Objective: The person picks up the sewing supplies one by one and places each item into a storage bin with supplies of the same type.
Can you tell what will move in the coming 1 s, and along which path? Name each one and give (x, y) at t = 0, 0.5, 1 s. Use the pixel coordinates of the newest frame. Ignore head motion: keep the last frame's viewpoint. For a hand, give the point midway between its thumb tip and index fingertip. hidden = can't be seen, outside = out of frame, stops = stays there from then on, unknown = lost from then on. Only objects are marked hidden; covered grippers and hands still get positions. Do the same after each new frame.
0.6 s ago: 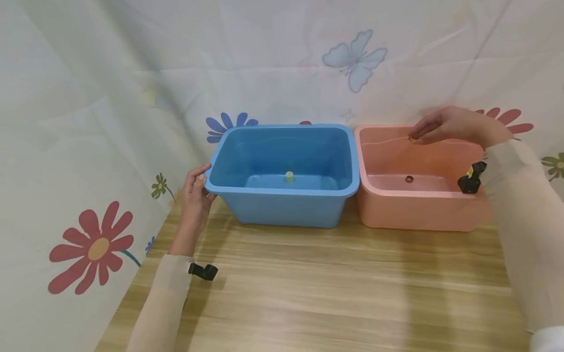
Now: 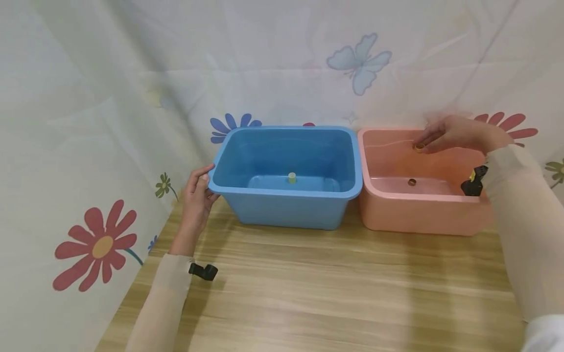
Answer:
small gold thimble ring: (418, 148) (427, 166) (395, 192)
right hand: (408, 148) (414, 164) (415, 166)

